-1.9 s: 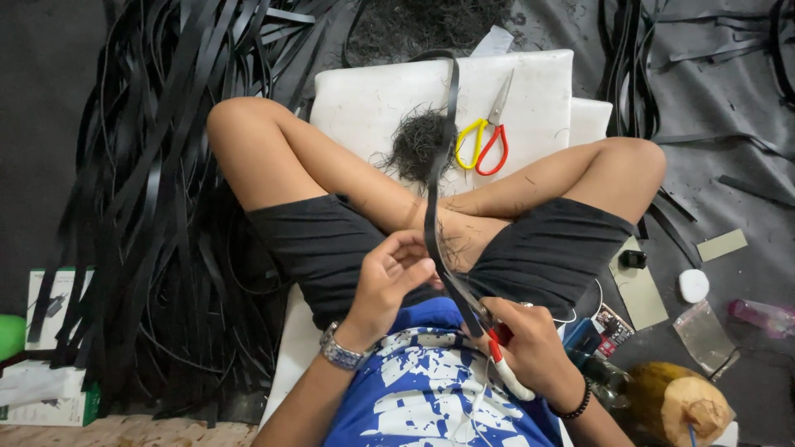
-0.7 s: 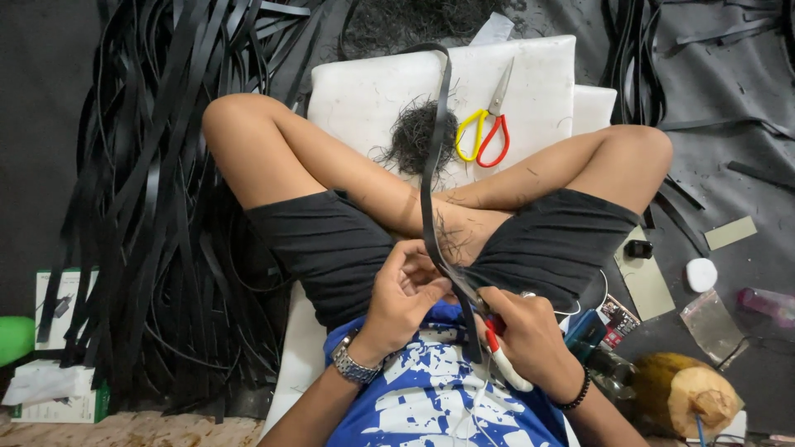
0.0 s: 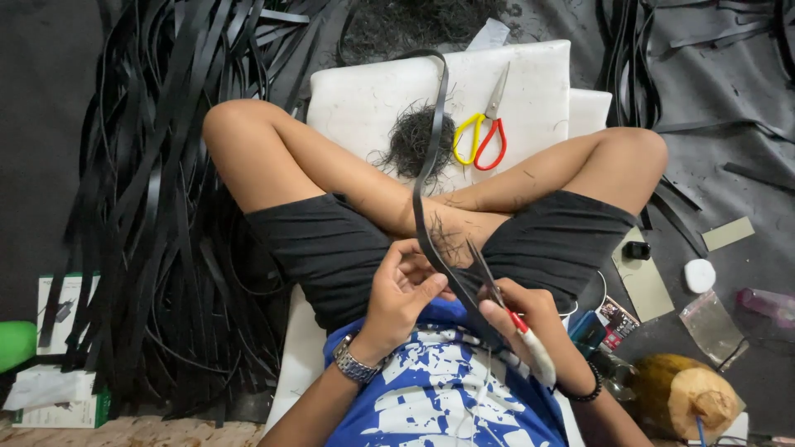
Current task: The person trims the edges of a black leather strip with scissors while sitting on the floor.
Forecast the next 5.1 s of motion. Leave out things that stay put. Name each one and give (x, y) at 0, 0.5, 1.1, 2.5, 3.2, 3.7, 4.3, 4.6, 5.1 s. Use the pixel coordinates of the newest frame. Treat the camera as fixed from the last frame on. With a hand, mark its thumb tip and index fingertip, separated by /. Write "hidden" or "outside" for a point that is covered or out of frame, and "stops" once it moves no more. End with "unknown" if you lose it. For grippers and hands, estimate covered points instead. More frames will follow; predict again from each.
black leather strip: (417, 205) (406, 204) (411, 213) (423, 221) (418, 226) (414, 226) (424, 228) (424, 228) (442, 233)
scissors with red and white handles: (512, 315) (520, 315) (491, 329) (510, 313) (495, 321) (494, 320) (493, 320) (492, 319) (506, 314)
left hand: (444, 279)/(432, 251) (424, 249)/(418, 233) (441, 268)/(429, 248) (444, 263)/(431, 231) (447, 270)/(431, 241) (447, 268)/(426, 237) (454, 275)/(432, 240) (453, 276)/(432, 239) (456, 265)/(448, 241)
right hand: (483, 303)/(480, 308) (484, 306)/(490, 321) (468, 316)/(479, 309) (480, 298)/(481, 301) (475, 305)/(492, 299) (479, 311)/(486, 301) (478, 308)/(487, 301) (480, 306)/(486, 302) (475, 298)/(479, 305)

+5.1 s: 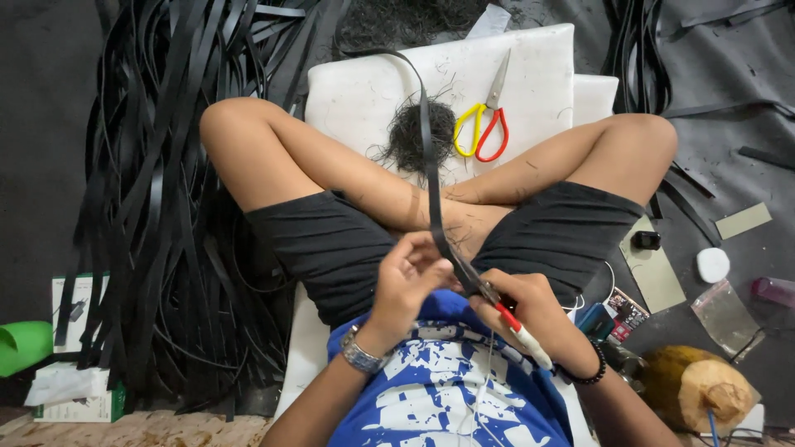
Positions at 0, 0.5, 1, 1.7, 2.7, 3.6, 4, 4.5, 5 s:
black leather strip: (437, 230) (412, 229) (422, 232) (412, 232) stops
scissors with red and white handles: (503, 312) (508, 321) (491, 319) (492, 325) (486, 314) (484, 309) (512, 300) (528, 317) (492, 318)
left hand: (452, 263)/(443, 238) (434, 257)/(424, 239) (445, 268)/(431, 240) (432, 259)/(421, 239) (445, 271)/(430, 239) (447, 270)/(429, 233) (423, 248)/(397, 211) (420, 245)/(415, 224) (436, 261)/(426, 241)
right hand: (471, 295)/(476, 302) (485, 311)/(495, 307) (474, 303)/(487, 301) (468, 308)/(482, 307) (465, 298)/(482, 299) (476, 299)/(478, 291) (478, 287)/(478, 286) (489, 315)/(498, 319) (474, 301)/(480, 295)

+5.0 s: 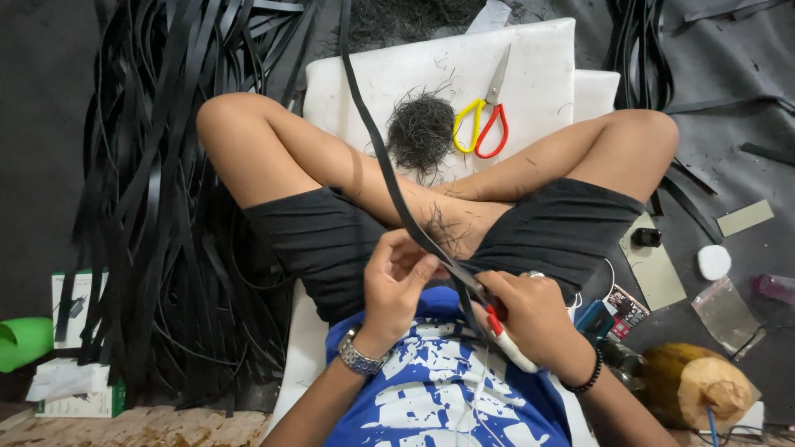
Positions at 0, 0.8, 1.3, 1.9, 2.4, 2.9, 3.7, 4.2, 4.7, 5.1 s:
black leather strip: (414, 231) (424, 234) (431, 234) (409, 231) (416, 232) (421, 231) (404, 232) (415, 234) (420, 235) (429, 235)
scissors with red and white handles: (492, 318) (486, 312) (512, 302) (518, 321) (489, 317) (486, 314) (508, 313) (485, 314) (484, 311) (501, 314)
left hand: (436, 260)/(425, 240) (445, 264)/(435, 242) (450, 268)/(441, 241) (418, 245)/(402, 223) (439, 259)/(422, 236) (446, 270)/(430, 239) (410, 244)/(396, 222) (437, 259)/(422, 240) (450, 269)/(432, 243) (441, 261)/(433, 236)
right hand: (474, 300)/(480, 294) (472, 299)/(480, 292) (479, 280)/(479, 296) (487, 314)/(501, 301) (472, 292)/(487, 297) (472, 289)/(484, 297) (488, 299)/(492, 295) (472, 297)/(479, 297) (470, 296)/(481, 298) (474, 297)/(477, 305)

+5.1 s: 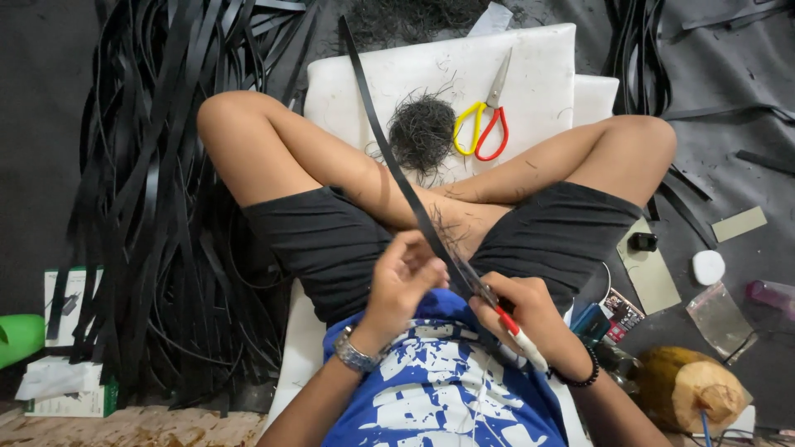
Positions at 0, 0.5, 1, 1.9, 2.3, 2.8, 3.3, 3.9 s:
black leather strip: (431, 236) (416, 233) (420, 238) (428, 240) (414, 235) stops
scissors with red and white handles: (502, 315) (497, 322) (486, 314) (494, 315) (518, 304) (485, 316) (482, 311) (510, 330)
left hand: (442, 262)/(435, 237) (427, 245)/(416, 239) (435, 254)/(426, 237) (436, 261)/(430, 263) (415, 239)/(412, 231) (427, 249)/(417, 246) (440, 259)/(421, 234) (391, 223)/(368, 204)
right hand: (475, 299)/(478, 306) (473, 307)/(477, 300) (469, 301)/(475, 292) (467, 298)/(471, 296) (494, 290)/(494, 283) (469, 305)/(479, 300) (468, 298)/(478, 292) (492, 328)/(479, 303)

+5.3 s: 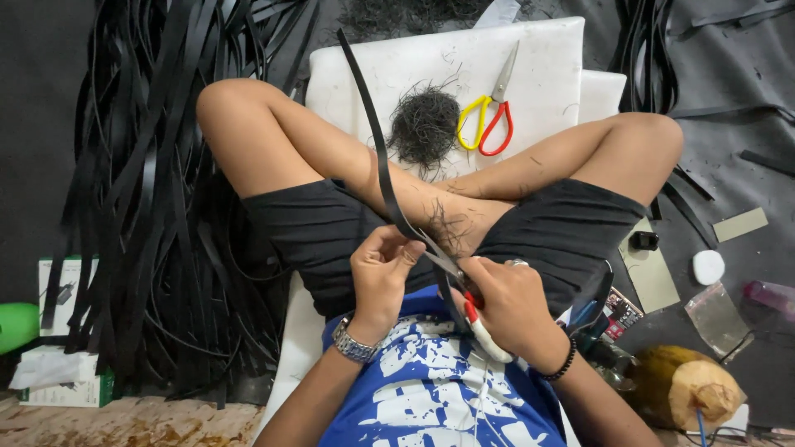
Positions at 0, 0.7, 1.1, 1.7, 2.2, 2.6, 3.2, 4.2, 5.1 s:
black leather strip: (410, 232) (421, 235) (439, 242) (428, 236) stops
scissors with red and white handles: (470, 304) (478, 306) (495, 302) (482, 301) (478, 298) (480, 296) (509, 282) (474, 295) (474, 295)
left hand: (425, 238)/(415, 231) (437, 253)/(417, 222) (448, 255)/(428, 220) (421, 228)/(403, 209) (431, 242)/(408, 215) (438, 248)/(412, 217) (411, 218)/(399, 190) (446, 254)/(420, 215) (442, 253)/(416, 213)
right hand: (449, 296)/(460, 275) (463, 289)/(472, 288) (463, 286)/(466, 286) (461, 294)/(470, 273) (460, 285)/(473, 282) (464, 279)/(476, 282) (475, 272)/(480, 279) (460, 279)/(472, 277) (458, 284)/(474, 281)

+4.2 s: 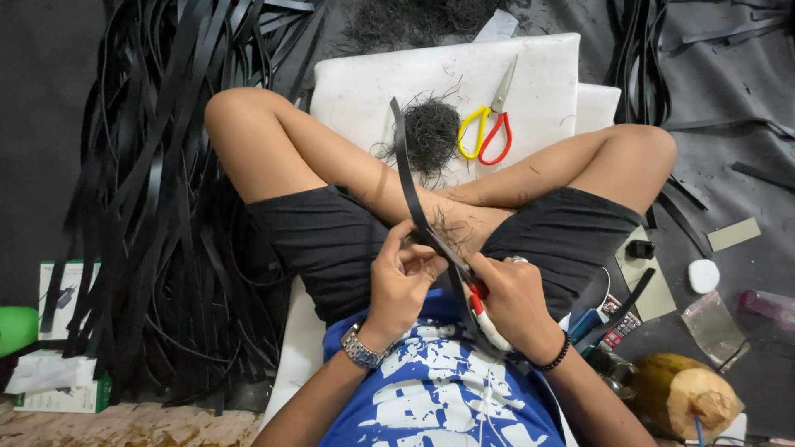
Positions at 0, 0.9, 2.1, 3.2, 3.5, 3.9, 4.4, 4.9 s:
black leather strip: (435, 243) (433, 244) (436, 252) (437, 250) (450, 265) (438, 258) (441, 257) (445, 259)
scissors with red and white handles: (475, 298) (475, 298) (515, 294) (479, 302) (500, 287) (507, 286) (480, 302) (487, 301)
left hand: (448, 257)/(422, 220) (444, 257)/(418, 218) (421, 233)/(417, 221) (434, 249)/(432, 240) (447, 256)/(443, 247) (418, 240)/(416, 229) (433, 248)/(429, 241) (441, 252)/(438, 245)
right hand: (461, 283)/(473, 281) (459, 287)/(475, 284) (478, 289)/(480, 297) (467, 288)/(475, 291) (473, 272)/(478, 290) (475, 270)/(478, 275) (466, 288)/(480, 288) (467, 287)/(480, 288)

